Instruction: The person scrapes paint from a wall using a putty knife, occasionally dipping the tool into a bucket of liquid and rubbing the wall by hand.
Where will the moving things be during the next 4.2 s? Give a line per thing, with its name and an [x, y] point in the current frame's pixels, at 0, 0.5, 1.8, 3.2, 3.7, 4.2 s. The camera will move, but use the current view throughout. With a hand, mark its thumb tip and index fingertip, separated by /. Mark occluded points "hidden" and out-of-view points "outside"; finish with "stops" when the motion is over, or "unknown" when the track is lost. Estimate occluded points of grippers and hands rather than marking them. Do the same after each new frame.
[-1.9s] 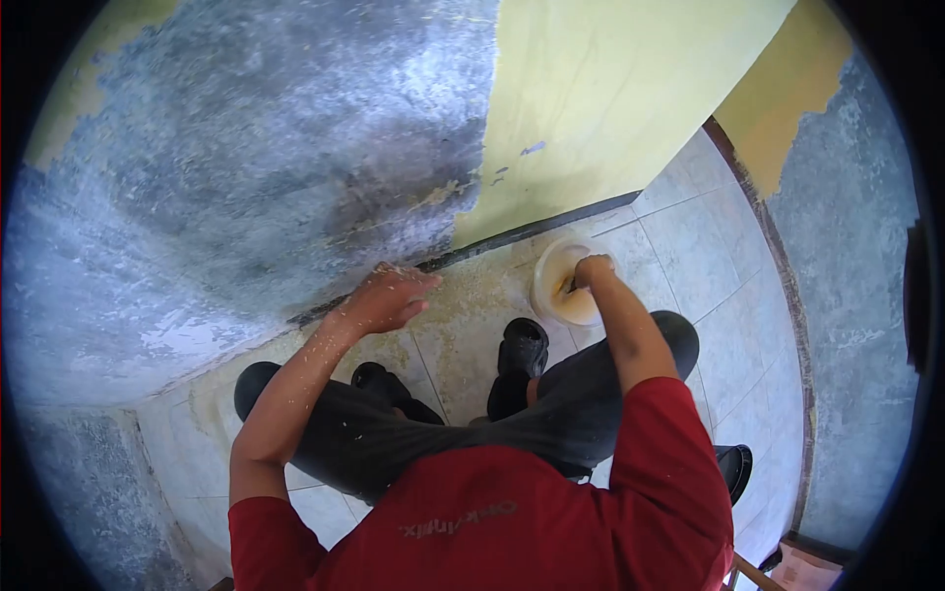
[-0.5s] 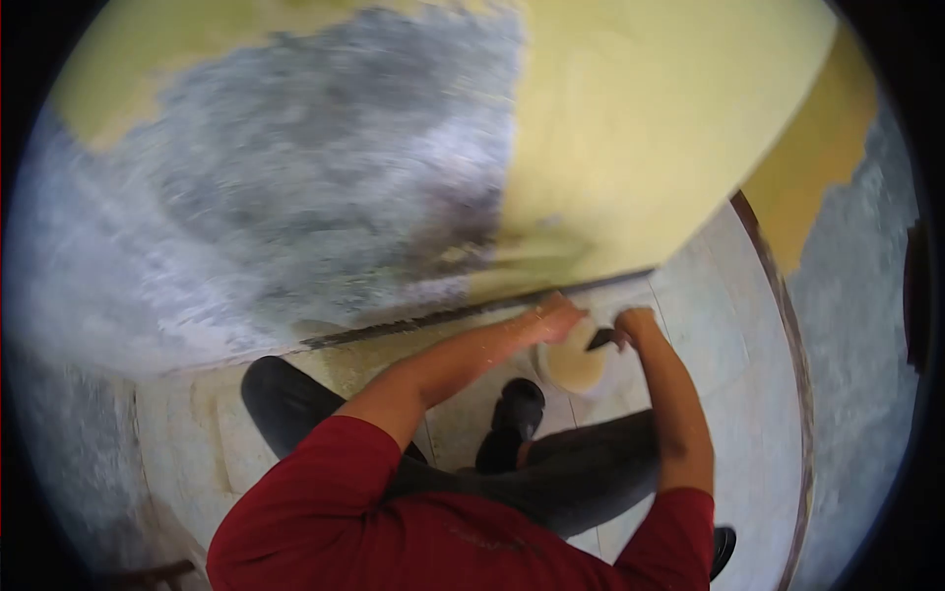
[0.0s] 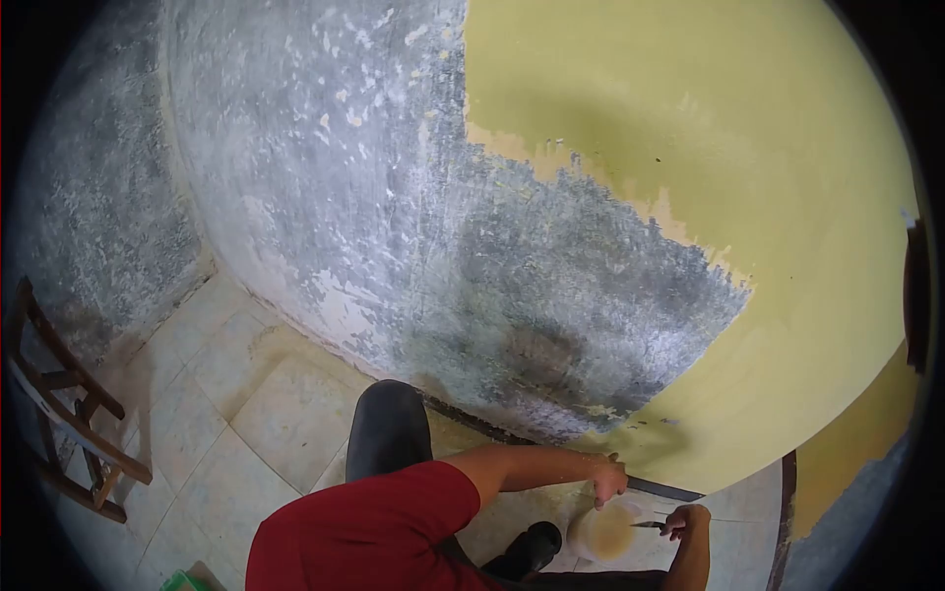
putty knife with wooden handle: [654, 525] [648, 525] [617, 246] [593, 236] stops
left hand: [595, 503]/[607, 488] [603, 525]/[621, 513] [614, 269]/[600, 212] [583, 271]/[572, 210] [574, 259]/[568, 195] [573, 263]/[570, 200]
right hand: [656, 538]/[663, 539] [648, 543]/[652, 544] [610, 300]/[620, 266] [607, 267]/[605, 243] [603, 254]/[604, 232] [603, 255]/[601, 235]

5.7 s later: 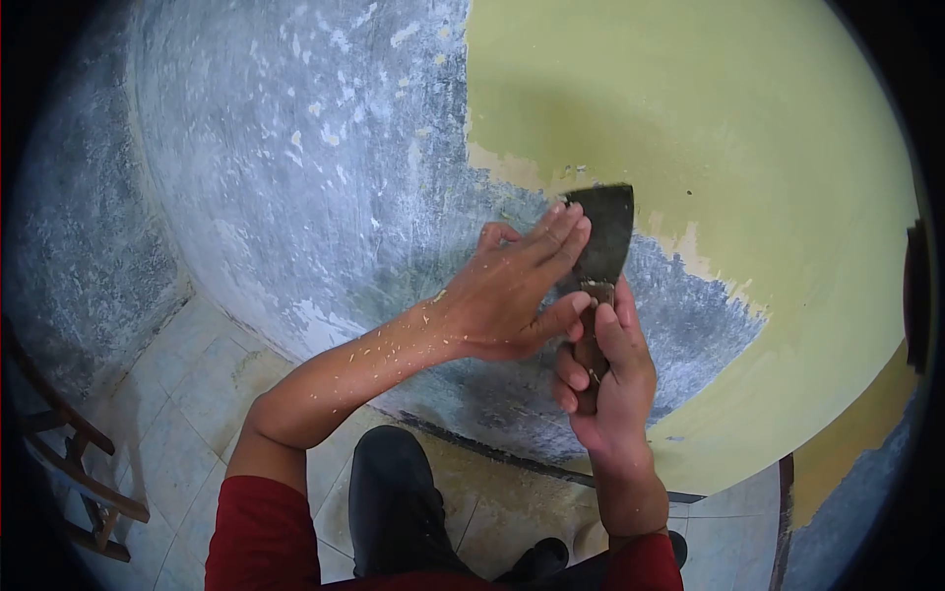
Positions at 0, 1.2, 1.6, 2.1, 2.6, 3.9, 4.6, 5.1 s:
putty knife with wooden handle: [596, 278] [586, 299] [586, 295] [589, 280] [593, 283] [556, 214] [721, 425] [753, 489]
left hand: [571, 300]/[578, 223] [572, 401]/[566, 278] [577, 425]/[566, 272] [578, 424]/[569, 258] [593, 426]/[582, 267] [575, 345]/[539, 203] [303, 500]/[295, 504] [484, 339]/[513, 326]
right hand: [609, 305]/[600, 268] [606, 331]/[584, 303] [604, 324]/[588, 281] [606, 313]/[593, 274] [612, 313]/[605, 268] [572, 253]/[564, 216] [749, 503]/[726, 534] [739, 521]/[756, 496]

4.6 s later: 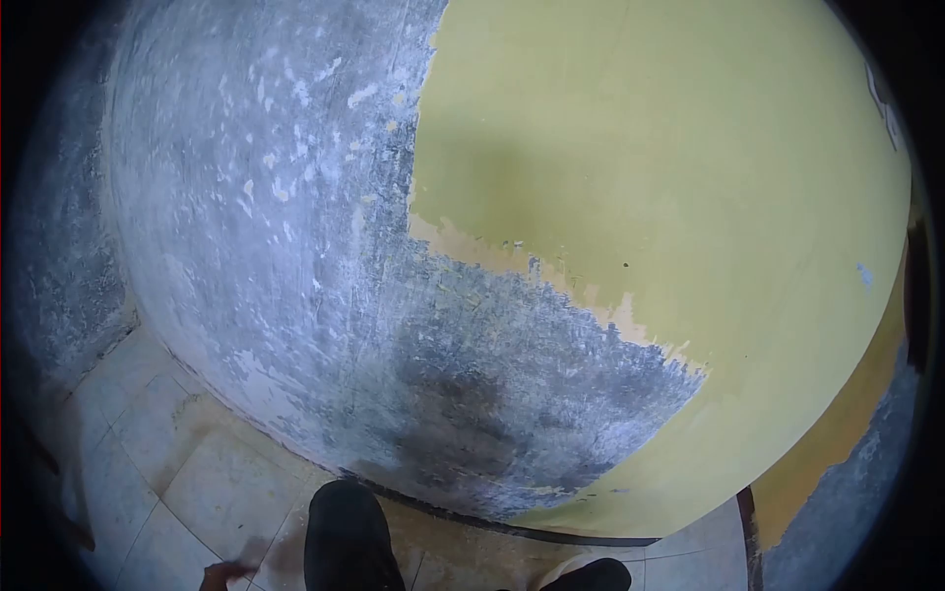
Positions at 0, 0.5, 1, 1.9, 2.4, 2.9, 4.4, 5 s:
putty knife with wooden handle: [664, 477] [707, 527] [625, 396] [636, 380] [617, 373] [612, 352] [463, 320] [464, 324]
left hand: [246, 550]/[238, 554] [420, 406]/[448, 394] [604, 427]/[624, 371] [601, 415]/[618, 343] [584, 404]/[603, 335] [570, 379]/[598, 305] [475, 375]/[456, 294] [473, 377]/[456, 284]
right hand: [698, 546]/[677, 576] [696, 558]/[711, 533] [610, 440]/[641, 395] [649, 406]/[637, 378] [635, 391]/[618, 368] [626, 374]/[608, 357] [481, 359]/[487, 328] [481, 363]/[480, 326]

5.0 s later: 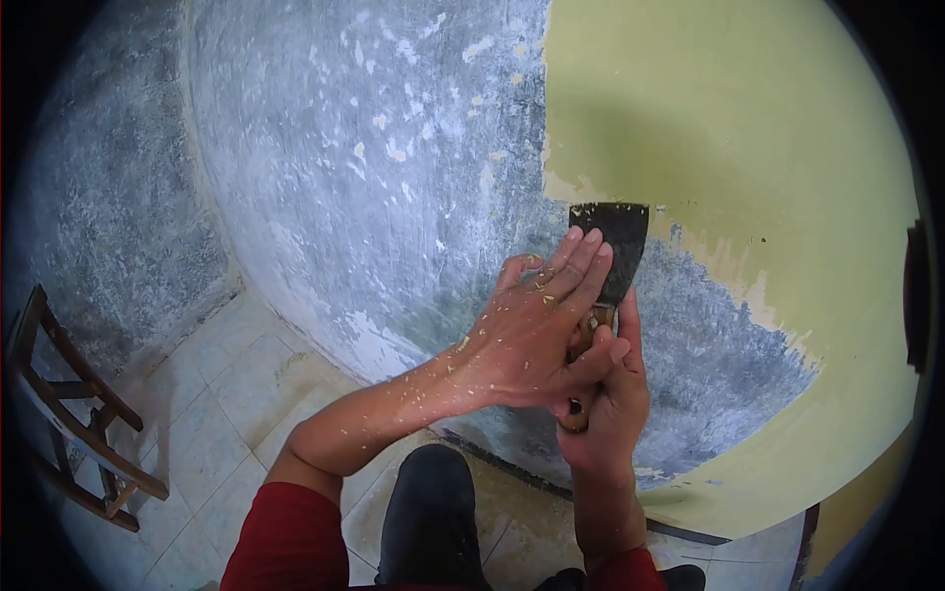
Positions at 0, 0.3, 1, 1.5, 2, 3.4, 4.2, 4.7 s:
putty knife with wooden handle: [602, 293] [594, 285] [496, 310] [495, 256] [515, 256] [525, 275] [526, 267] [533, 278]
left hand: [610, 351]/[596, 249] [600, 333]/[581, 237] [498, 344]/[508, 360] [487, 263]/[470, 303] [525, 293]/[514, 225] [531, 304]/[520, 238] stops
right hand: [619, 336]/[616, 295] [604, 325]/[605, 282] [595, 418]/[592, 369] [617, 559]/[615, 525] [635, 393]/[616, 349] [590, 219]/[630, 166] unknown

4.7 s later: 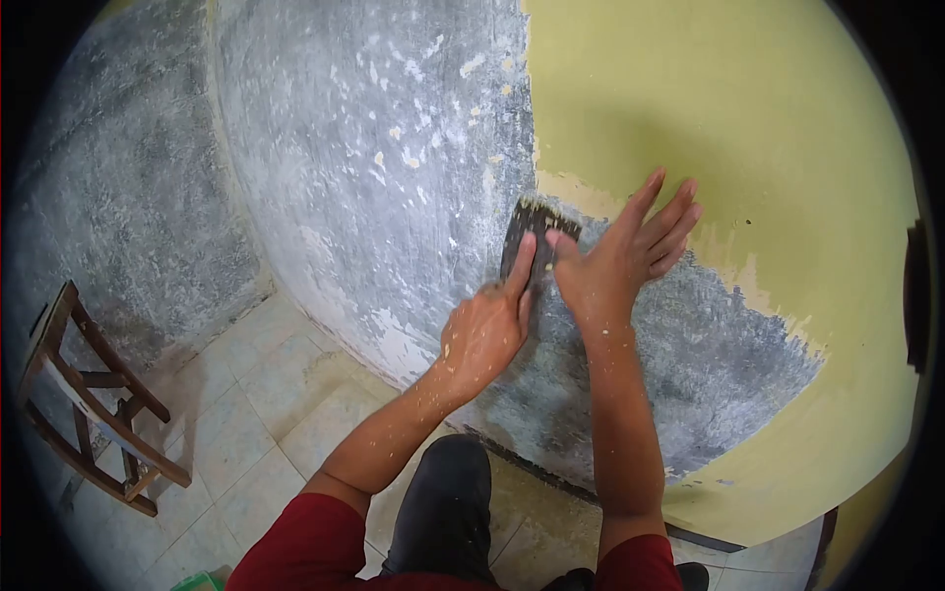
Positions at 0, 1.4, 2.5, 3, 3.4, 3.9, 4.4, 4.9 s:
putty knife with wooden handle: [529, 266] [549, 253] [607, 305] [620, 319] [625, 307] [626, 279] [625, 298] [627, 300]
left hand: [524, 293]/[521, 227] [546, 285]/[540, 216] [614, 339]/[591, 264] [623, 343]/[606, 276] [627, 334]/[612, 265] [630, 309]/[611, 242] [633, 316]/[611, 248] [634, 317]/[614, 252]
right hand: [568, 225]/[667, 174] [578, 224]/[664, 160] [588, 380]/[598, 330] [619, 382]/[608, 336] [631, 374]/[626, 326] [640, 345]/[628, 306] stops

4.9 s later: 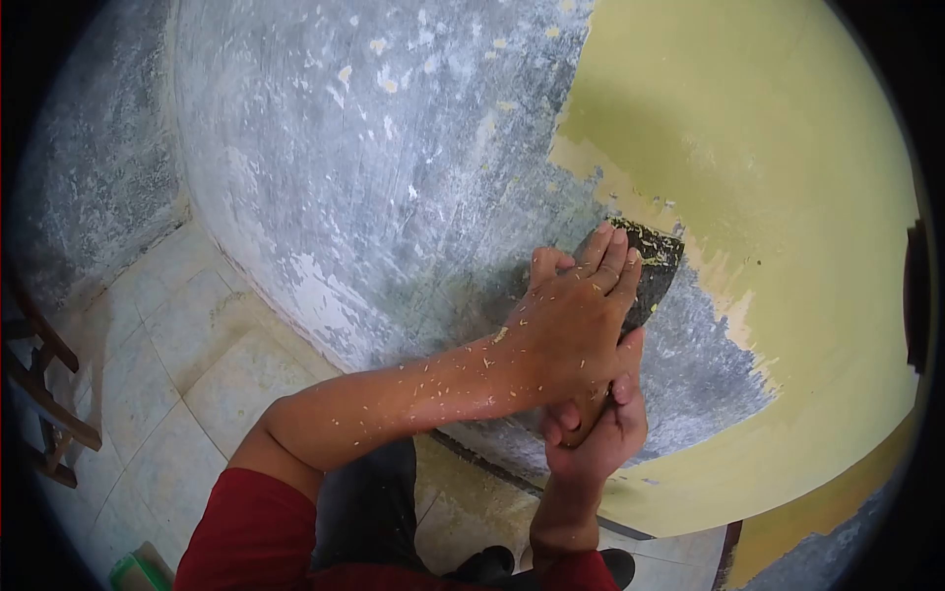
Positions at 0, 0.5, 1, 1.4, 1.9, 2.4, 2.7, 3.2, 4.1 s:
putty knife with wooden handle: [628, 310] [628, 311] [631, 280] [625, 309] [622, 308] [623, 281] [618, 264] [598, 272] [613, 270]
left hand: [635, 331]/[624, 253] [641, 327]/[626, 244] [633, 307]/[627, 223] [627, 328]/[618, 247] [623, 317]/[618, 236] [622, 304]/[618, 222] [618, 287]/[615, 204] [599, 291]/[590, 210] [617, 303]/[607, 223]
right hand: [632, 365]/[620, 314] [634, 360]/[623, 316] [623, 339]/[624, 294] [622, 351]/[620, 309] [622, 346]/[622, 302] [616, 336]/[614, 292] [613, 317]/[607, 278] [593, 317]/[596, 274] [638, 332]/[622, 278]

